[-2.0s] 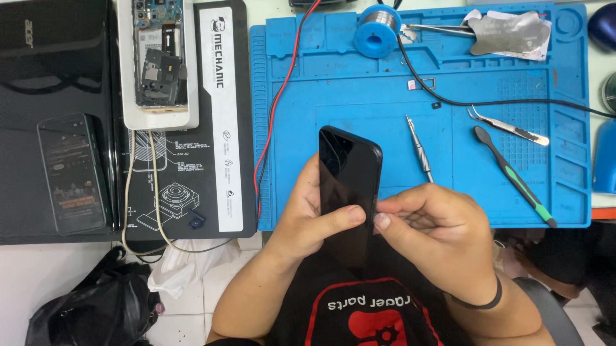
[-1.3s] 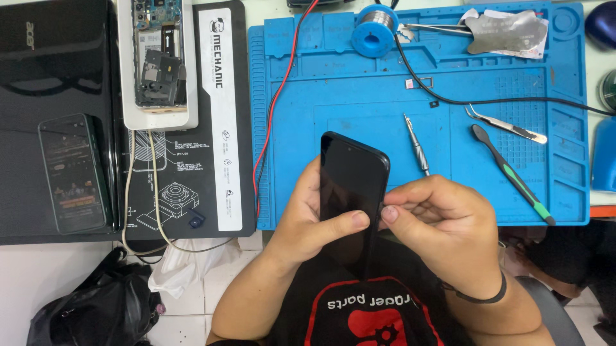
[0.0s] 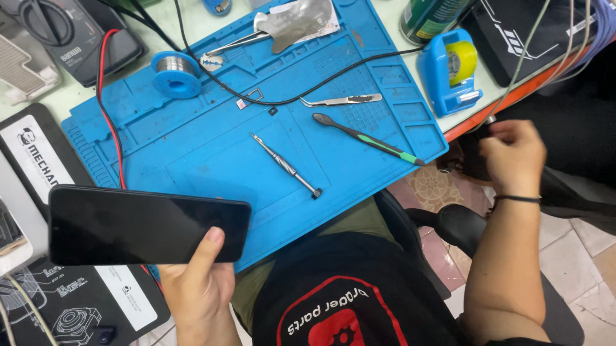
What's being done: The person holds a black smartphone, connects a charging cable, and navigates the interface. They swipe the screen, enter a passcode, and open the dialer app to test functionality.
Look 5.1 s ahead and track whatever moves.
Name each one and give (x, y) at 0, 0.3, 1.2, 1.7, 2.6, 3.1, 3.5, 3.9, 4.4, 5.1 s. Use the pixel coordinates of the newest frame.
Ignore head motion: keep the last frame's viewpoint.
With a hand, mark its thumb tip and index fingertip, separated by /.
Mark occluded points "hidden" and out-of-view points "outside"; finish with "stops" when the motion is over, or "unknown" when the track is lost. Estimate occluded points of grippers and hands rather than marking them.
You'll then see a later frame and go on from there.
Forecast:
black Redmi smartphone: (149, 227) (185, 208) (248, 158) (287, 148) (293, 144) (295, 146) (302, 153) (296, 168) (294, 163) (270, 165)
pale green charging cable: (515, 77) (512, 89) (439, 91) (451, 103) (515, 130) (505, 126) (496, 128) (473, 110) (460, 96) (422, 76)
silver precision screwdriver: (286, 166) (286, 166) (286, 166) (286, 166) (286, 166) (286, 166) (286, 166) (286, 166) (286, 166) (324, 146)
left hand: (219, 235)/(181, 199) (234, 221)/(210, 192) (308, 162)/(280, 136) (348, 166)/(327, 133) (327, 161)/(324, 130) (344, 168)/(333, 132) (356, 169)/(339, 140) (319, 184)/(325, 148) (316, 187)/(301, 149) (284, 181)/(285, 155)
right hand: (478, 139)/(486, 124) (441, 138)/(438, 135) (348, 181)/(344, 175) (355, 174)/(366, 180) (398, 158)/(405, 145) (403, 149)/(409, 141) (400, 152)/(406, 148) (401, 138)/(397, 132) (404, 124)/(395, 126) (323, 187)/(323, 173)

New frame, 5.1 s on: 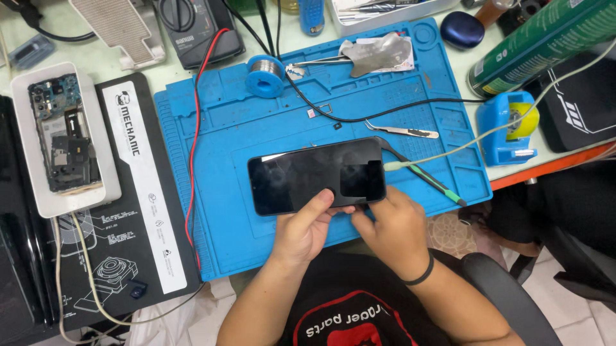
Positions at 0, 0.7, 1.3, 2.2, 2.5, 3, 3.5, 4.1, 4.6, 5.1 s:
black Redmi smartphone: (317, 177) (320, 179) (321, 178) (329, 176) (338, 175) (342, 179) (334, 182) (345, 203) (351, 173) (349, 172)
pale green charging cable: (491, 133) (497, 136) (501, 136) (500, 129) (496, 136) (492, 140) (496, 142) (525, 144) (527, 165) (525, 150)
black and green brush: (422, 173) (418, 174) (436, 121) (419, 99) stops
silver precision screwdriver: (362, 154) (411, 159) (445, 113) (439, 91) stops
left hand: (326, 194)/(331, 171) (327, 196)/(335, 173) (328, 194)/(336, 171) (344, 193)/(347, 169) (350, 192)/(350, 167) (353, 198)/(346, 163) (346, 199)/(332, 159) (355, 216)/(355, 200) (353, 183)/(337, 157) (366, 179)/(313, 141)
right hand: (357, 208)/(361, 195) (424, 189)/(435, 176) (451, 148)/(463, 151) (411, 185)/(413, 177) (415, 189)/(405, 176) (413, 192)/(406, 180) (406, 194)/(400, 183) (410, 217)/(423, 184) (381, 182)/(381, 159) (383, 185)/(379, 167)

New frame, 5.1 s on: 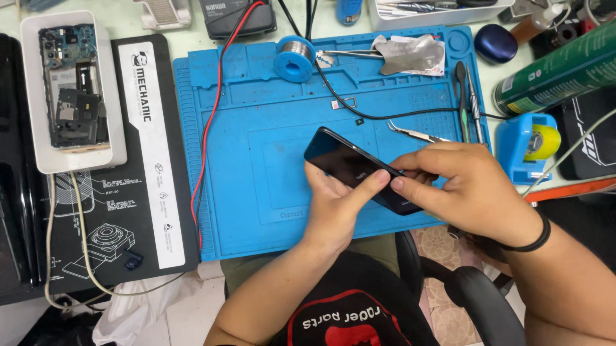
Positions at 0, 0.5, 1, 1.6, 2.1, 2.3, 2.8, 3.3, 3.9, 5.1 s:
black Redmi smartphone: (366, 171) (375, 172) (375, 176) (374, 177) (374, 177) (375, 177) (374, 176) (373, 176) (376, 175) (375, 186)
pale green charging cable: (549, 173) (561, 151) (562, 150) (559, 152) (556, 153) (558, 153) (556, 155) (556, 155) (552, 153) (545, 158)
left hand: (382, 180)/(332, 135) (391, 183)/(334, 130) (392, 186)/(339, 128) (392, 187)/(345, 131) (392, 187)/(349, 134) (391, 187)/(347, 135) (391, 186)/(349, 137) (390, 182)/(353, 140) (393, 186)/(345, 131) (393, 201)/(340, 131)
right hand: (399, 189)/(397, 170) (392, 159)/(384, 155) (392, 167)/(385, 162) (391, 169)/(385, 162) (392, 168)/(383, 163) (392, 168)/(383, 161) (385, 168)/(373, 154) (386, 177)/(375, 158) (401, 170)/(390, 157) (398, 183)/(390, 175)

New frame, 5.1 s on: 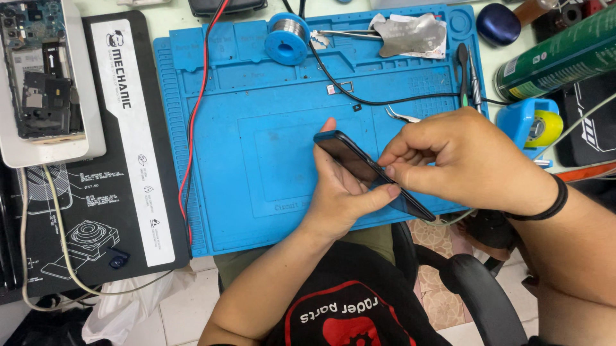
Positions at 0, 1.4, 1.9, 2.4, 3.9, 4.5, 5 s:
left hand: (392, 191)/(337, 118) (391, 184)/(348, 129) stops

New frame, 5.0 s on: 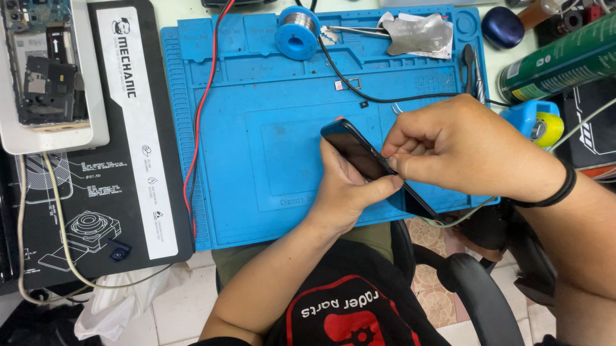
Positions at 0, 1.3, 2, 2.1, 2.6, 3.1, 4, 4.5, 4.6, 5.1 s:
black Redmi smartphone: (377, 168) (377, 170) (375, 156) (379, 153) (385, 160) (390, 178) (355, 171) (354, 160) (354, 161) (361, 162)
pale green charging cable: (560, 142) (559, 142) (550, 149) (551, 148) (550, 181) (572, 151) (510, 108) (496, 83) (499, 81) (504, 80)
left hand: (396, 181)/(356, 127) (393, 184)/(349, 123) (396, 168)/(351, 117) (391, 168)/(354, 117) (379, 160)/(363, 138) (336, 166)/(339, 155) (310, 171)/(306, 156) (309, 164)/(302, 156) (312, 167)/(305, 156) (319, 169)/(312, 158)
right hand: (395, 163)/(393, 155) (395, 165)/(392, 155) (413, 189)/(406, 162) (417, 180)/(415, 157) (413, 179)/(423, 162) (423, 181)/(411, 159) (414, 184)/(426, 203) (367, 181)/(383, 200) (371, 176)/(381, 199) (397, 166)/(404, 193)

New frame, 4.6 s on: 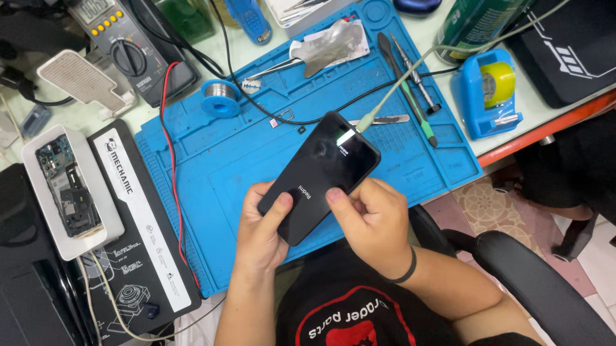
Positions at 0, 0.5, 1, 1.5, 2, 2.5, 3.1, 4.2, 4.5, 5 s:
black Redmi smartphone: (319, 179) (323, 178) (325, 178) (325, 170) (323, 165) (322, 159) (326, 180) (286, 213) (288, 216) (272, 230)
pale green charging cable: (435, 48) (430, 49) (426, 49) (409, 48) (390, 55) (373, 61) (390, 96) outside (591, 107) (591, 107)
left hand: (286, 196)/(280, 187) (292, 196)/(286, 187) (295, 195)/(288, 187) (297, 192)/(289, 182) (292, 187)/(285, 180) (288, 185)/(284, 179) (296, 197)/(288, 186) (258, 223)/(249, 209) (263, 225)/(254, 211) (218, 230)/(224, 201)
right hand: (329, 191)/(351, 208) (348, 174)/(368, 196) (355, 162)/(374, 189) (334, 181)/(355, 205) (313, 207)/(336, 223) (301, 232)/(320, 238) (377, 179)/(372, 162) (589, 191)/outside (508, 181)/(516, 168) (310, 221)/(304, 200)

